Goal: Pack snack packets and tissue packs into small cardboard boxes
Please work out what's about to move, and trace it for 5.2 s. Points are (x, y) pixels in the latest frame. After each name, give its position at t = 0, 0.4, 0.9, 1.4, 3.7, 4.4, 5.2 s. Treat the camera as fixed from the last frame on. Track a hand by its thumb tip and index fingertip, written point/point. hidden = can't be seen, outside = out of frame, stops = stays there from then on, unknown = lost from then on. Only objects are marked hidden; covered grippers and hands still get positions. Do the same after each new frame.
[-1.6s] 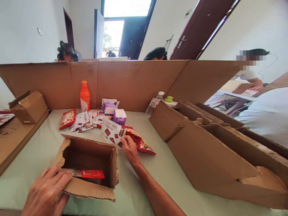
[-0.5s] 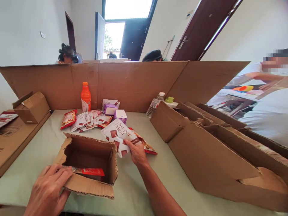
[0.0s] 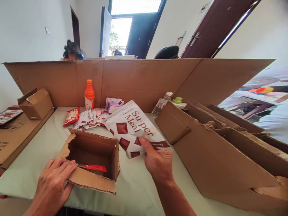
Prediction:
small cardboard box with taped flaps: (92, 160) (92, 159) (91, 162) (91, 162) (96, 162) (95, 169) (94, 168)
white Super Meal packet: (134, 129) (123, 129) (110, 131) (91, 156) (98, 161) stops
white Super Meal packet: hidden hidden hidden hidden (106, 115) (95, 135) (97, 155)
left hand: (65, 173)/(77, 167) (65, 172)/(77, 166) (65, 175)/(77, 168) (64, 178)/(77, 168) (71, 179)/(85, 166) (74, 179)/(87, 165) (69, 184)/(84, 169)
right hand: (137, 137)/(135, 134) (132, 141)/(130, 137) (117, 142)/(114, 141) (106, 159)/(100, 162) (110, 115)/(111, 116) (113, 141)/(107, 143) (129, 152)/(123, 148)

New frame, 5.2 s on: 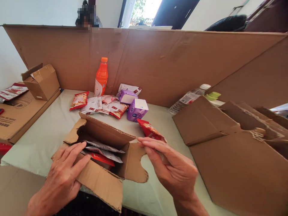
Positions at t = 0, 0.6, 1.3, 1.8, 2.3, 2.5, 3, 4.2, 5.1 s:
small cardboard box with taped flaps: (100, 159) (100, 156) (104, 149) (102, 149) (100, 148) (99, 148) (97, 148) (99, 156) (99, 153)
white Super Meal packet: (92, 106) (92, 106) (92, 106) (91, 103) (101, 115) (114, 123) (117, 123) hidden (98, 141)
left hand: (73, 171)/(89, 158) (74, 171)/(90, 163) (82, 160)/(92, 155) unknown
right hand: (146, 149)/(141, 145) (137, 156)/(132, 152) (100, 113)/(100, 111) (94, 109)/(94, 111) (110, 120)/(111, 123) (126, 128)/(126, 131) (119, 129)/(120, 132) unknown

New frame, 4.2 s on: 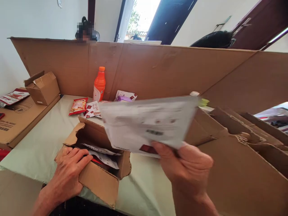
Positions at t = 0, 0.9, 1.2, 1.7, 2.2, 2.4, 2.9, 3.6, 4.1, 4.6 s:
small cardboard box with taped flaps: (97, 159) (96, 157) (96, 156) (95, 157) (97, 156) (97, 155) (97, 154) (96, 155) (98, 151) (98, 149)
left hand: (77, 174)/(92, 160) (76, 175)/(92, 158) (76, 174)/(92, 159) (78, 173)/(92, 158) (77, 174)/(92, 158) (77, 174)/(92, 158) (77, 172)/(93, 156) (65, 164)/(73, 147) (64, 149)/(74, 142) (70, 143)/(72, 132)

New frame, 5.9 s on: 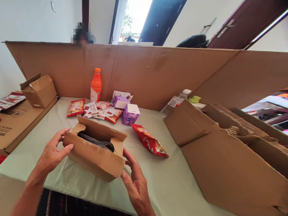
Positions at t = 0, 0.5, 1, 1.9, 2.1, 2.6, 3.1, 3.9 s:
left hand: (72, 143)/(70, 130) (71, 144)/(70, 131) (71, 144)/(68, 131) (71, 140)/(71, 133) (71, 140)/(72, 134) (68, 144)/(69, 142) (71, 140)/(69, 130) (73, 141)/(78, 130)
right hand: (123, 169)/(125, 151) (116, 173)/(124, 153) (116, 173)/(123, 152) (119, 177)/(119, 158) (119, 176)/(119, 158) (118, 175)/(119, 158) (124, 164)/(133, 143) (113, 163)/(111, 146)

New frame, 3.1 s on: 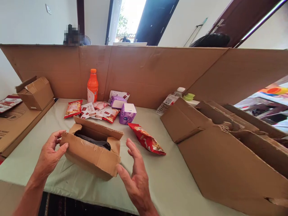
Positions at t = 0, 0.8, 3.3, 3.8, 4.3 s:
small cardboard box with taped flaps: (92, 148) (93, 153) (70, 142) (96, 151) (52, 139)
left hand: (67, 142)/(66, 132) (70, 142)/(74, 132) unknown
right hand: (120, 164)/(128, 142) (110, 163)/(107, 146) (83, 167)/(87, 134) (106, 165)/(109, 141) (61, 141)/(62, 122)

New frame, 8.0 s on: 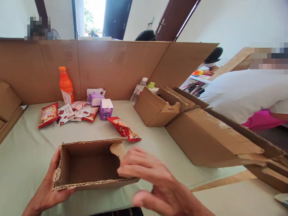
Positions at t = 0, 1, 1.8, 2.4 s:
narrow open cardboard box: (92, 164) (105, 159) (107, 151) (108, 153)
purple tissue pack: (106, 109) (112, 104) (115, 144) (100, 147)
left hand: (72, 184)/(59, 148) (73, 173)/(65, 139) (77, 172)/(68, 140) (76, 172)/(70, 140)
right hand: (133, 196)/(120, 175) (113, 103)/(115, 94) (121, 151)/(93, 134) (104, 150)/(83, 135)

